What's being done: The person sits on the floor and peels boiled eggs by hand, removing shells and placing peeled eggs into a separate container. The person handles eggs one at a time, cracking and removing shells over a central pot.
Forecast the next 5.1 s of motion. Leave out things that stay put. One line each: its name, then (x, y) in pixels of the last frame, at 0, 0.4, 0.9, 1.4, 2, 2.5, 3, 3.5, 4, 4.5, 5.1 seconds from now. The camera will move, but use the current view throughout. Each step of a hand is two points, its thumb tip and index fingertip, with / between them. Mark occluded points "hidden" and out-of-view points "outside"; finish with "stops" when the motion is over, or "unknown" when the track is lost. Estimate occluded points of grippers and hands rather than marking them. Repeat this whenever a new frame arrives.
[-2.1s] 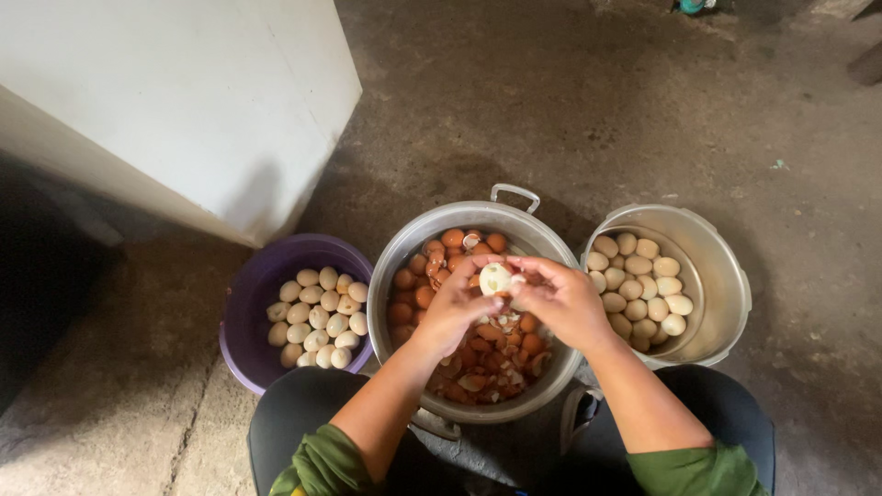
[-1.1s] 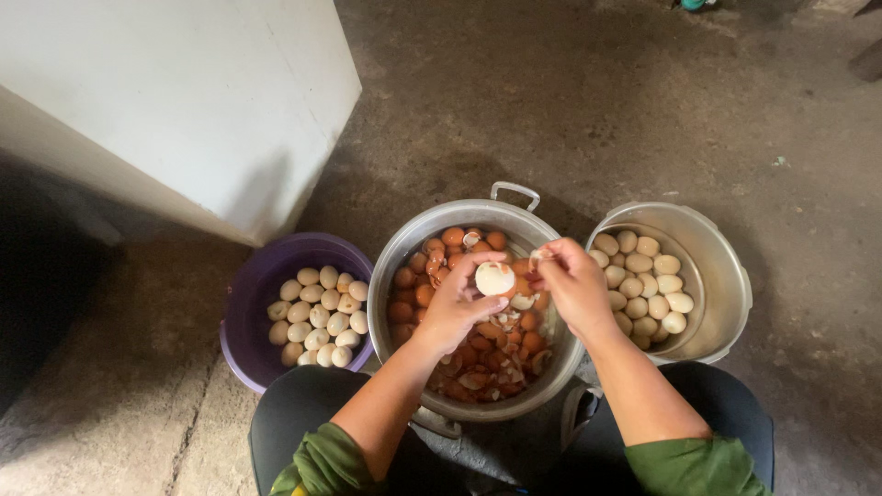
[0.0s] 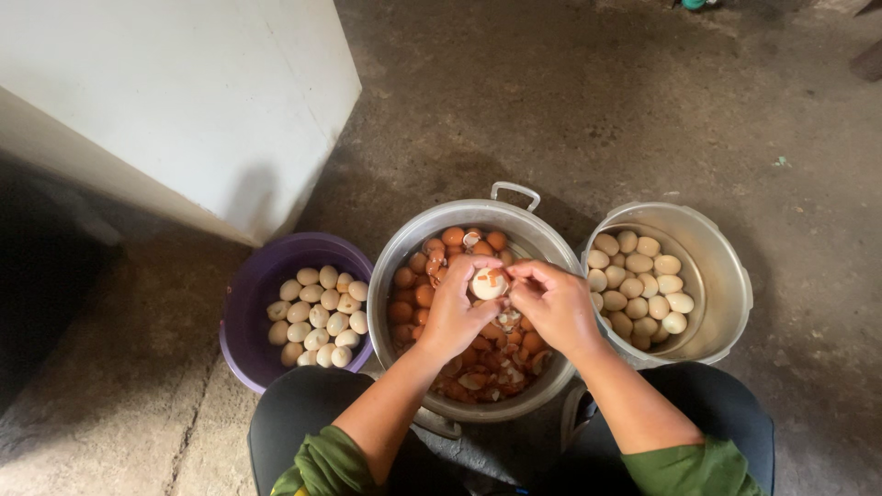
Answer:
right hand: (513, 288)/(512, 271) (513, 285)/(511, 263) (526, 265)/(529, 249) (515, 278)/(514, 261) (524, 268)/(529, 260) (534, 265)/(530, 254) (529, 265)/(524, 259) (511, 290)/(506, 257) (512, 292)/(509, 260) (519, 279)/(510, 261) (517, 276)/(515, 258)

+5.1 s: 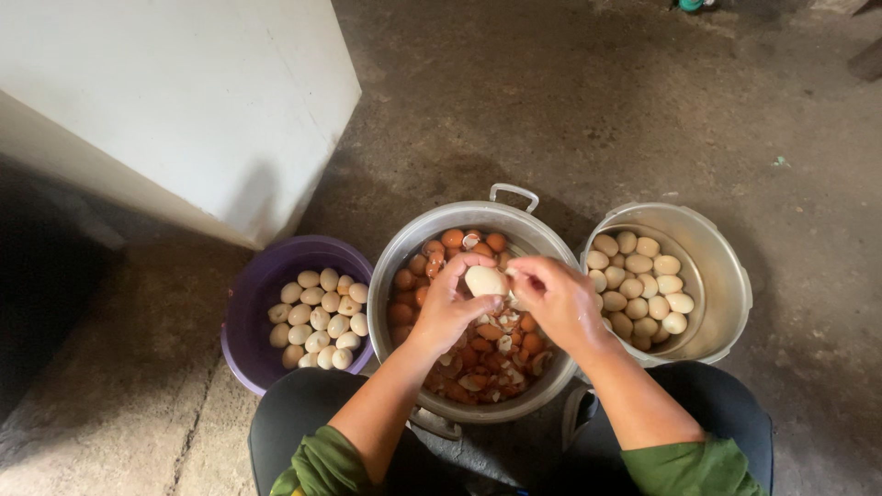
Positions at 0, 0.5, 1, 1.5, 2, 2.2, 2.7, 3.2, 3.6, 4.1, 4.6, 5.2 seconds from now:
boiled egg with nicked white: (485, 281) (485, 281) (491, 282) (486, 281) (486, 278) (484, 278) (478, 277) (455, 307) (456, 297) (462, 306) (437, 282) (312, 329)
left hand: (501, 300)/(493, 265) (506, 299)/(495, 263) (502, 307)/(498, 259) (503, 301)/(493, 257) (502, 304)/(490, 261) (499, 301)/(486, 258) (467, 257)/(478, 264) (453, 284)/(460, 292) (447, 283)/(457, 286) (459, 288)/(464, 284) (419, 265)/(434, 272) (374, 266)/(382, 268)
right hand: (516, 276)/(514, 259) (506, 288)/(503, 263) (516, 279)/(511, 259) (512, 279)/(515, 260) (506, 290)/(507, 267) (511, 287)/(513, 271) (519, 282)/(513, 287) (538, 290)/(529, 294) (526, 264)/(507, 259) (508, 267)/(499, 272) (513, 294)/(523, 287) (479, 330)/(479, 315)

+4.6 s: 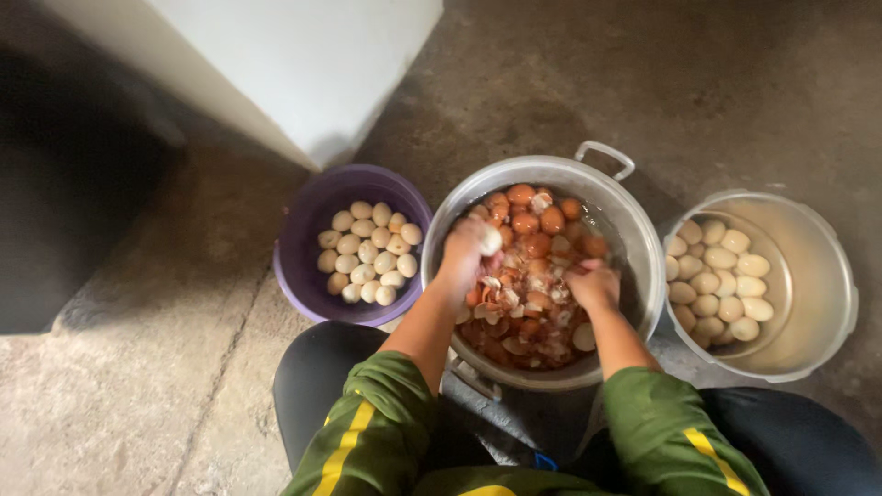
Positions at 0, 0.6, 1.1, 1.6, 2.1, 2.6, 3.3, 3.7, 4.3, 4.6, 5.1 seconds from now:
boiled egg with nicked white: (488, 240) (353, 263) stops
left hand: (475, 219)/(489, 229) (427, 211)/(435, 215) (477, 214)/(481, 215) (511, 233)/(513, 232) (530, 233)/(531, 230) (557, 261)/(560, 257) (575, 261)/(586, 239) (570, 256)/(578, 235) (585, 284)/(585, 241) (582, 278)/(583, 237) (586, 295)/(590, 243)
right hand: (565, 268)/(576, 262) (524, 299)/(527, 282) (506, 355)/(513, 345) (514, 358)/(514, 339) (529, 333)/(534, 320) (547, 336)/(555, 333) (594, 283)/(605, 263) (591, 285)/(602, 274) (593, 276)/(597, 255) (603, 270)/(599, 242) (601, 274)/(604, 250)

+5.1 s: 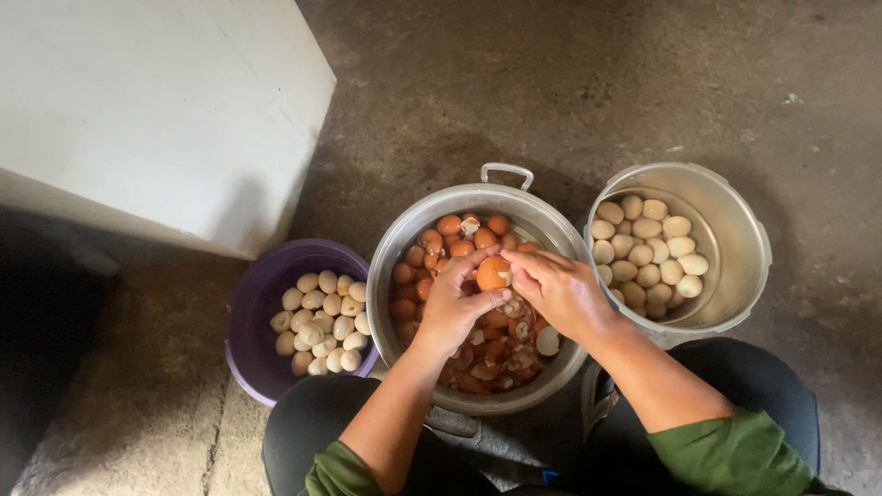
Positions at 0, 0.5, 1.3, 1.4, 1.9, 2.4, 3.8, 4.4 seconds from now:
boiled egg: (493, 273) (493, 267) (487, 267) (489, 268) (487, 273) (480, 277) (459, 280) (458, 291)
left hand: (509, 296)/(499, 249) (503, 286)/(494, 246) (470, 261)/(484, 247) (471, 260)/(482, 248) (463, 256)/(485, 254) (488, 271)/(491, 260) (449, 258)/(456, 260) (447, 275)/(458, 272)
right hand: (515, 274)/(509, 252) (507, 277)/(503, 248) (534, 241)/(511, 238) (517, 255)/(499, 242) (509, 288)/(492, 249) (520, 273)/(506, 256) (508, 269)/(506, 266) (521, 244)/(510, 247)

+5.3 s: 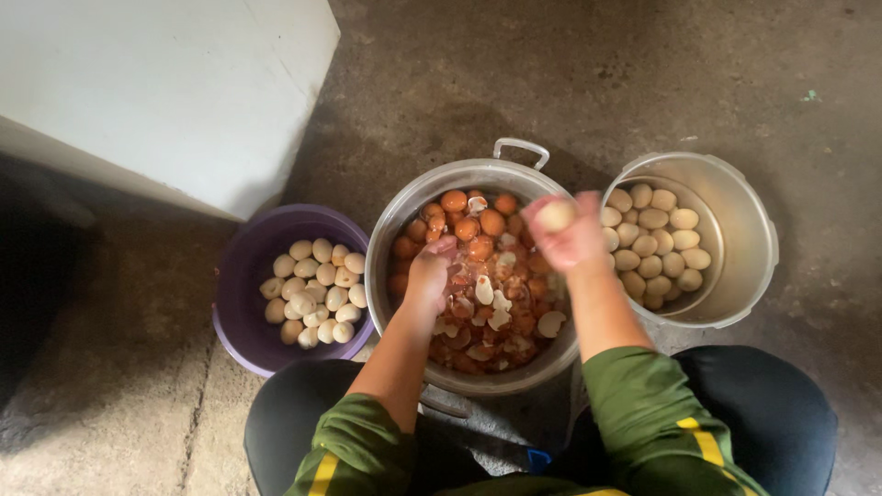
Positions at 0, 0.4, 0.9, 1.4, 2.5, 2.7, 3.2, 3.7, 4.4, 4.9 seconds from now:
boiled egg: hidden hidden hidden hidden hidden (507, 283) (501, 258) stops
left hand: (450, 256)/(455, 240) (450, 252)/(451, 239) (449, 245)/(453, 235) (447, 250)/(449, 238) (458, 261)/(461, 248) (486, 270)/(484, 237) (503, 281)/(495, 236) (498, 283)/(495, 239) (505, 285)/(495, 239) (509, 287)/(492, 234)
right hand: (580, 188)/(550, 195) (528, 249)/(542, 240) (491, 278)/(481, 262) (479, 354)/(491, 347) (491, 349)/(495, 338) (500, 293)/(502, 279) (509, 272)/(512, 240) (513, 269)/(507, 243) stops

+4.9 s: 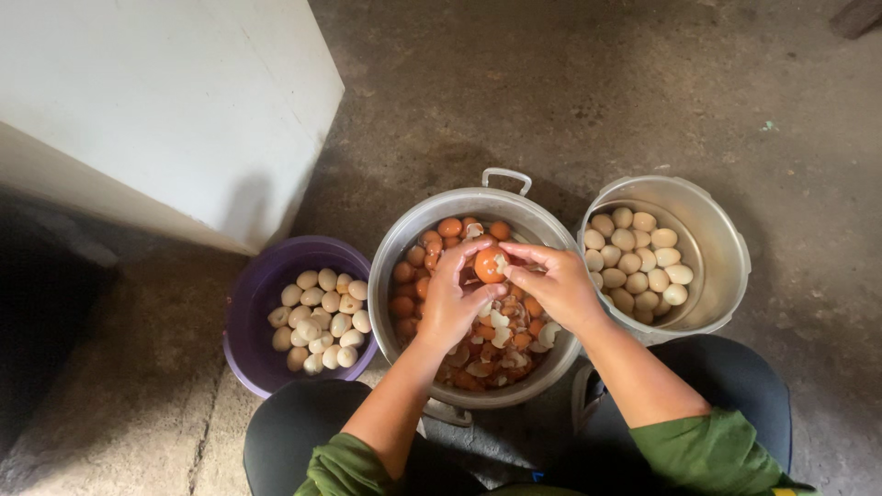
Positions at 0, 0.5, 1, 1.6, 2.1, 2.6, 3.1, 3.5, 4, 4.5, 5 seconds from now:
left hand: (505, 290)/(489, 243) (501, 289)/(489, 246) (495, 276)/(488, 244) (491, 274)/(489, 245) (480, 266)/(482, 246) (486, 273)/(482, 246) (480, 270)/(483, 247) (492, 281)/(487, 243) (492, 288)/(492, 254) (496, 289)/(489, 246) (490, 285)/(489, 247)

